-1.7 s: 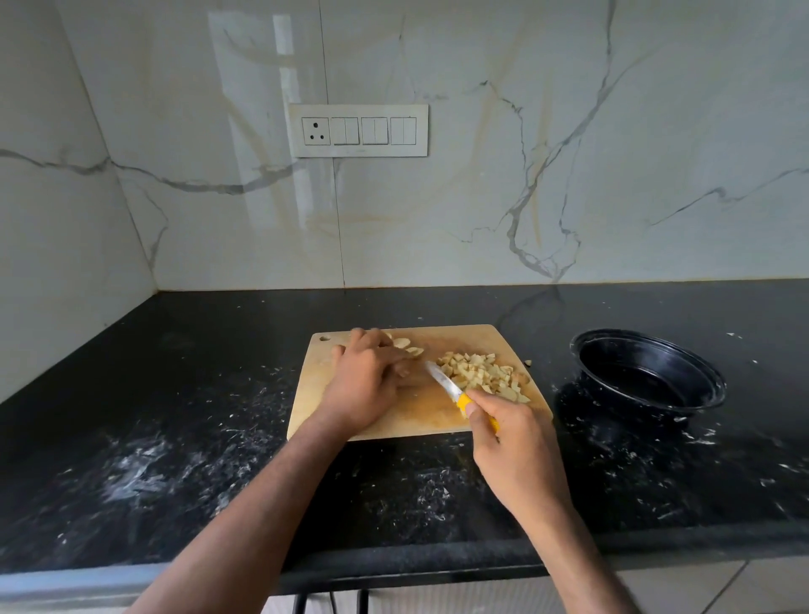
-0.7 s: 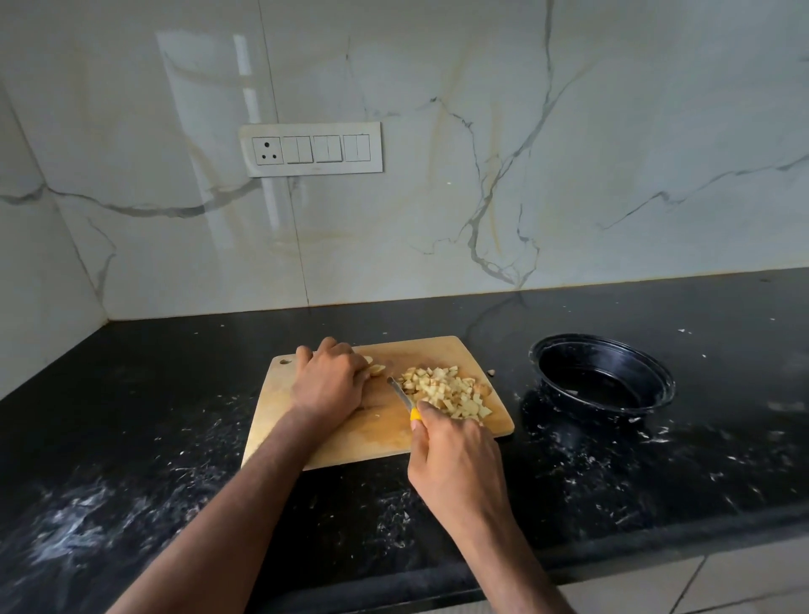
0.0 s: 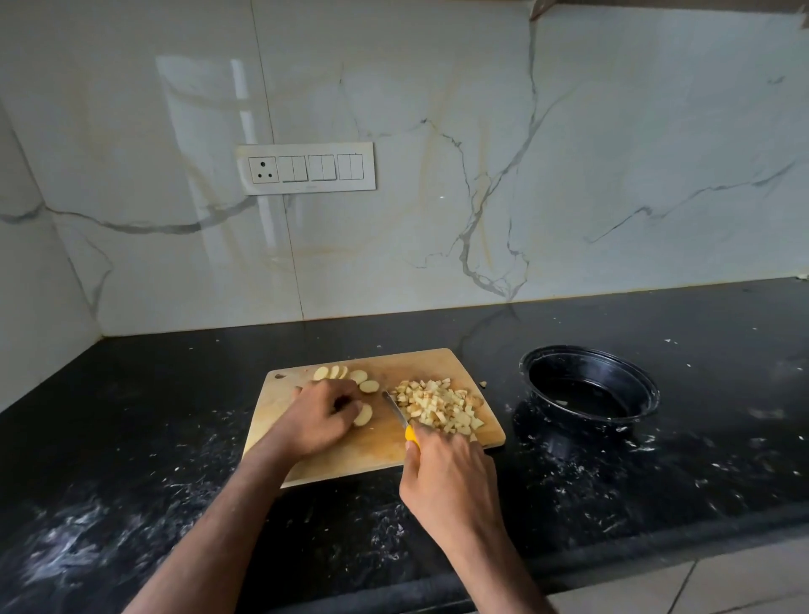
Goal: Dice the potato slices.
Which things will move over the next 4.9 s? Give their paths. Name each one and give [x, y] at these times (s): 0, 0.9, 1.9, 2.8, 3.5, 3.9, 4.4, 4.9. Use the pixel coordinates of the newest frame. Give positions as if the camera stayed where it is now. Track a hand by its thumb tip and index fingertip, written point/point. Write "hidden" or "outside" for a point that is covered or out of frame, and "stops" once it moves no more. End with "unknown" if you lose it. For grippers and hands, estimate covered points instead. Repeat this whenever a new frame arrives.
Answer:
yellow-handled knife: [408, 428] [398, 429] [404, 443] [393, 445] [394, 441] [395, 439] [387, 440] [400, 458]
left hand: [355, 402]/[360, 409] [372, 422]/[369, 409] [389, 425]/[381, 390] [376, 417]/[365, 403] [372, 412]/[368, 397] [371, 415]/[366, 383] [368, 417]/[375, 383] [369, 413]/[379, 398]
right hand: [406, 432]/[407, 422] [396, 441]/[394, 426] [398, 462]/[400, 440] [388, 459]/[387, 417] [392, 464]/[391, 432] [395, 464]/[396, 430] [386, 461]/[381, 426] [402, 477]/[393, 449]

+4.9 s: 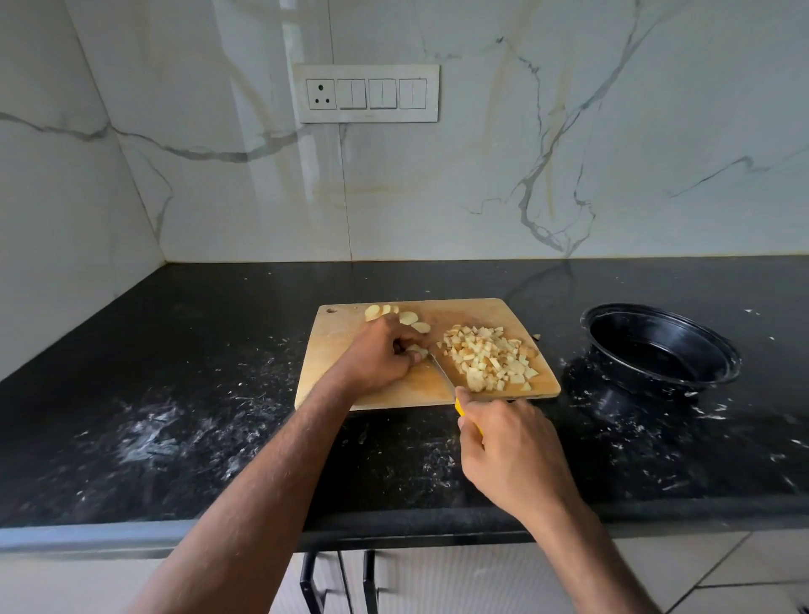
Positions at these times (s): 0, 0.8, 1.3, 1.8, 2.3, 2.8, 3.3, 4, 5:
yellow-handled knife: [455, 396] [438, 380] [453, 399] [440, 382] [430, 379] [450, 394] [435, 385] [448, 391] [424, 375]
left hand: [420, 353]/[431, 339] [418, 358]/[420, 319] [421, 354]/[427, 335] [411, 359]/[411, 320] [409, 357]/[416, 325] [407, 355]/[420, 333] [409, 359]/[408, 325] [408, 361]/[409, 333] [406, 358]/[408, 336]
right hand: [457, 414]/[448, 387] [443, 390]/[434, 374] [454, 416]/[446, 394] [440, 394]/[435, 367] [433, 391]/[424, 367] [450, 411]/[446, 386] [433, 395]/[427, 383] [452, 408]/[449, 386] [426, 381]/[425, 387]

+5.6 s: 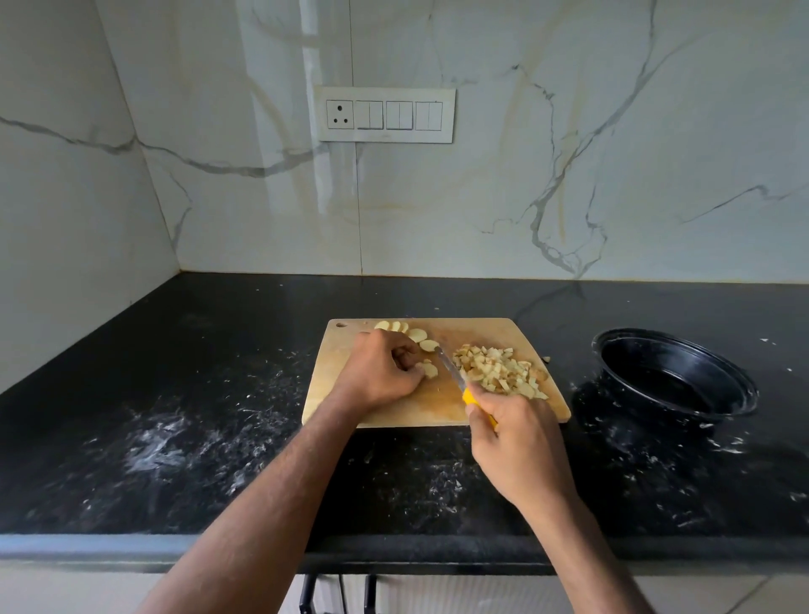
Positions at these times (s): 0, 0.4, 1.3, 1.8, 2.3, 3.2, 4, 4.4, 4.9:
yellow-handled knife: [465, 390] [465, 388] [465, 392] [465, 393] [462, 398] [466, 400] [453, 406] [453, 406] [447, 402]
left hand: [416, 368]/[421, 358] [405, 362]/[419, 354] [436, 364]/[429, 346] [435, 367]/[442, 347] [420, 376]/[435, 352] [423, 376]/[419, 349] [406, 376]/[421, 359] [421, 378]/[419, 353] [424, 380]/[419, 354]
right hand: [469, 408]/[463, 383] [468, 404]/[464, 380] [464, 410]/[460, 385] [465, 409]/[461, 382] [463, 414]/[458, 387] [463, 420]/[460, 393] [452, 422]/[446, 394] [452, 425]/[448, 398] [442, 421]/[440, 393]

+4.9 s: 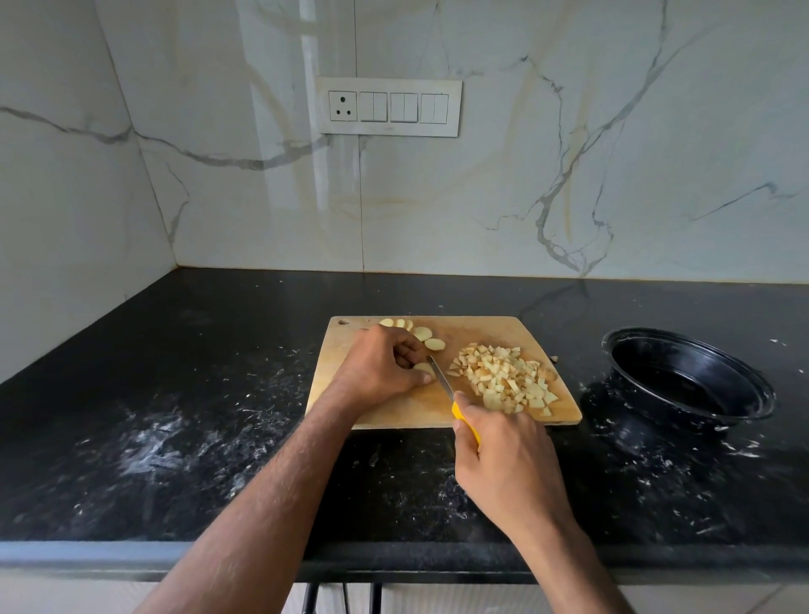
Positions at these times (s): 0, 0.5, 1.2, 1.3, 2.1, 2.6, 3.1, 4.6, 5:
yellow-handled knife: [455, 403] [451, 405] [466, 416] [467, 414] [446, 407] [446, 410] [455, 408] [460, 409] [451, 402]
round potato slice: [423, 370] [421, 369] [426, 369] [425, 369] [425, 371] [427, 370] [422, 372] [425, 370] [442, 368]
left hand: [430, 380]/[425, 353] [430, 378]/[426, 350] [430, 380]/[424, 352] [429, 382]/[424, 352] [426, 383]/[422, 356] [425, 381]/[421, 356] [413, 383]/[413, 357] [415, 369]/[412, 352] [407, 347]/[408, 341]
right hand: [450, 423]/[448, 394] [448, 419]/[442, 391] [465, 433]/[460, 421] [468, 426]/[463, 408] [445, 418]/[444, 414] [447, 424]/[440, 410] [455, 423]/[449, 400] [458, 427]/[454, 399] [449, 412]/[444, 395]

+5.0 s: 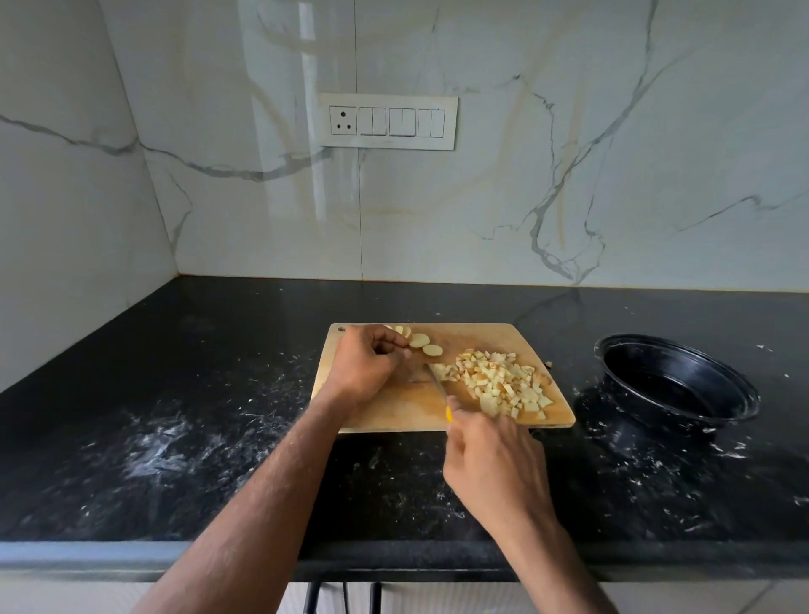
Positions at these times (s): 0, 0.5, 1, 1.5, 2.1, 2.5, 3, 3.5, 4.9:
yellow-handled knife: [449, 405] [459, 404] [477, 389] [467, 381] [465, 383] [463, 383] [464, 388] [457, 405] [447, 400]
round potato slice: [418, 341] [418, 341] [418, 341] [418, 341] [421, 340] [424, 319] [416, 365] stops
left hand: [406, 353]/[406, 346] [412, 358]/[415, 356] [412, 344]/[410, 347] [422, 349]/[427, 327] [422, 341]/[424, 331] [413, 303]/[421, 309] [416, 349]/[417, 355] [435, 381]/[409, 367] [425, 377]/[443, 359]
right hand: [447, 415]/[442, 398] [461, 420]/[456, 391] [476, 400]/[472, 372] [464, 392]/[462, 365] [460, 393]/[458, 363] [457, 392]/[457, 362] [459, 393]/[457, 364] [457, 416]/[448, 385] [451, 409]/[448, 414]

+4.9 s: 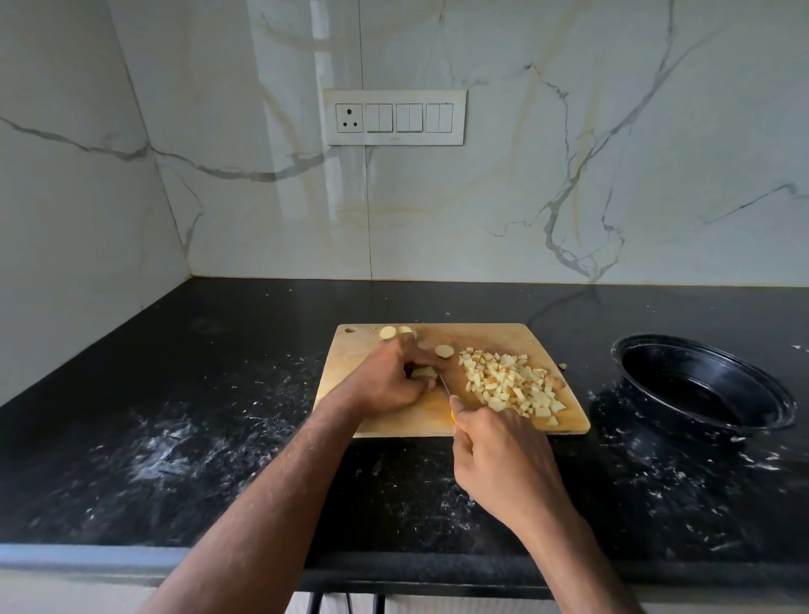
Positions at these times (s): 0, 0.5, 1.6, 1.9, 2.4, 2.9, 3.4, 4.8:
yellow-handled knife: [453, 405] [462, 414] [478, 421] [480, 411] [458, 411] [447, 400] [472, 435] [445, 404]
left hand: [431, 380]/[450, 361] [431, 381]/[451, 347] [432, 380]/[449, 371] [432, 380]/[448, 356] [435, 384]/[430, 348] [432, 384]/[433, 339] [431, 380]/[443, 370] [424, 380]/[440, 368]
right hand: [457, 415]/[454, 419] [465, 431]/[455, 412] [483, 436]/[473, 407] [480, 433]/[476, 404] [459, 438]/[452, 403] [453, 413]/[445, 405] [475, 456]/[464, 423] [450, 423]/[438, 394]

